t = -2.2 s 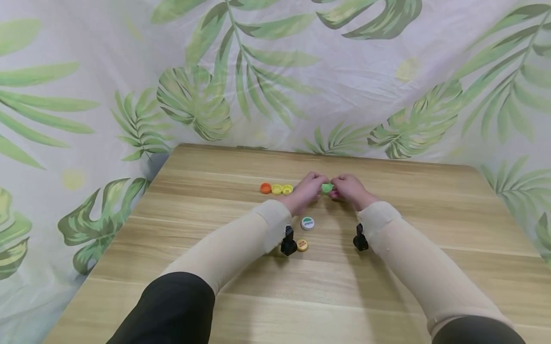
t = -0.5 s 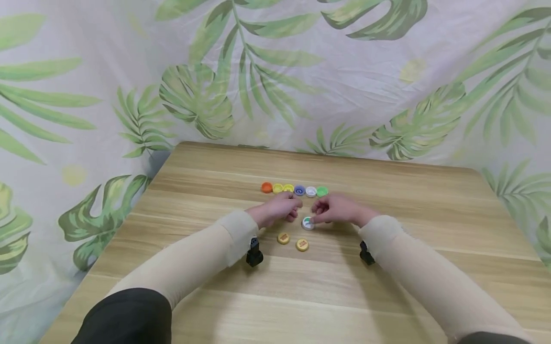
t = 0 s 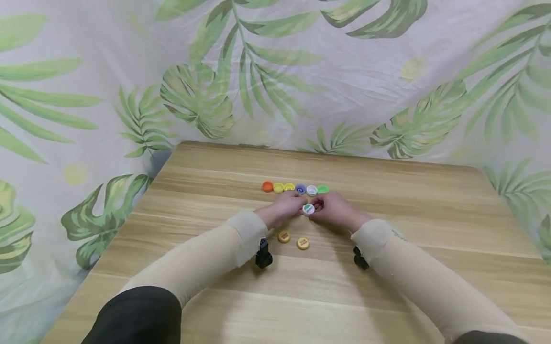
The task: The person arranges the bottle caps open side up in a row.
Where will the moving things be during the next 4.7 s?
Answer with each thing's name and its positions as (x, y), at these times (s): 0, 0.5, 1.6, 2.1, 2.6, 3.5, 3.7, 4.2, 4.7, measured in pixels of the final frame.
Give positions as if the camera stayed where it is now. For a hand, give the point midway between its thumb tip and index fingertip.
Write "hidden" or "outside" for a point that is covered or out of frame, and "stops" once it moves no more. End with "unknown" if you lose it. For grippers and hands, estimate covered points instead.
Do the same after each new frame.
white bottle cap with green logo: (308, 208) (308, 198) (320, 184) (327, 182) (337, 183) (341, 190) (339, 191) stops
left hand: (297, 203) (295, 192) (307, 176) (314, 174) (321, 173) (330, 179) (322, 174) (297, 174) (265, 200)
right hand: (300, 212) (300, 200) (315, 181) (321, 179) (328, 177) (332, 186) (331, 187) (329, 188) (331, 184)

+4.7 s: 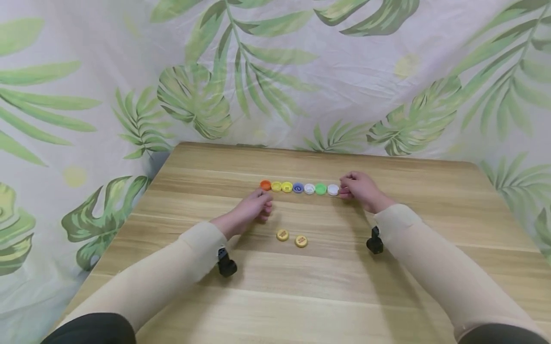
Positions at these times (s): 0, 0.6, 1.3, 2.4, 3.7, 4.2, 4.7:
gold bottle cap: (282, 234) (288, 229) (296, 220) (304, 189) (321, 176) (330, 175) (336, 178)
left hand: (263, 199) (270, 221) (281, 222) (291, 186) (309, 171) (315, 169) (322, 170)
right hand: (328, 182) (296, 209) (289, 221) (298, 186) (315, 171) (324, 167) (330, 171)

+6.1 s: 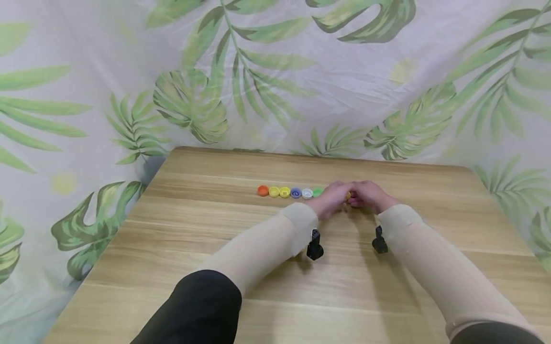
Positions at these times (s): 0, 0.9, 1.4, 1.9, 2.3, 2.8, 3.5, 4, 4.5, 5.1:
gold bottle cap: (300, 247) (300, 247) (300, 247) (300, 247) (304, 241) (311, 222) (312, 199) (321, 187) (327, 181) (337, 182)
left hand: (345, 188) (309, 183) (303, 196) (286, 222) (290, 232) (298, 219) (299, 194) (308, 181) (312, 175) (324, 175)
right hand: (336, 189) (333, 189) (336, 193) (308, 219) (304, 224) (302, 224) (305, 199) (314, 183) (324, 174) (332, 174)

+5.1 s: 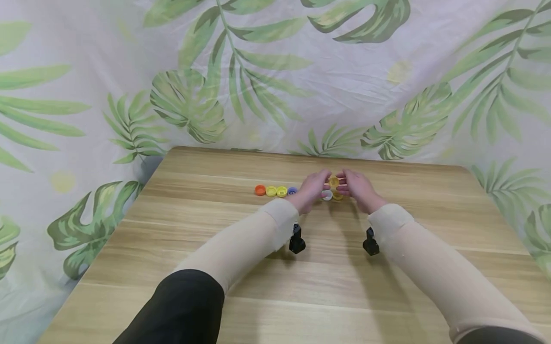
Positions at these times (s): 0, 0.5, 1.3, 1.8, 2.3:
gold bottle cap: (334, 182) (343, 184) (352, 191) stops
left hand: (320, 174) (333, 177) (340, 176) (341, 172) (318, 179)
right hand: (329, 173) (336, 178) (347, 180) (347, 184) (343, 185)

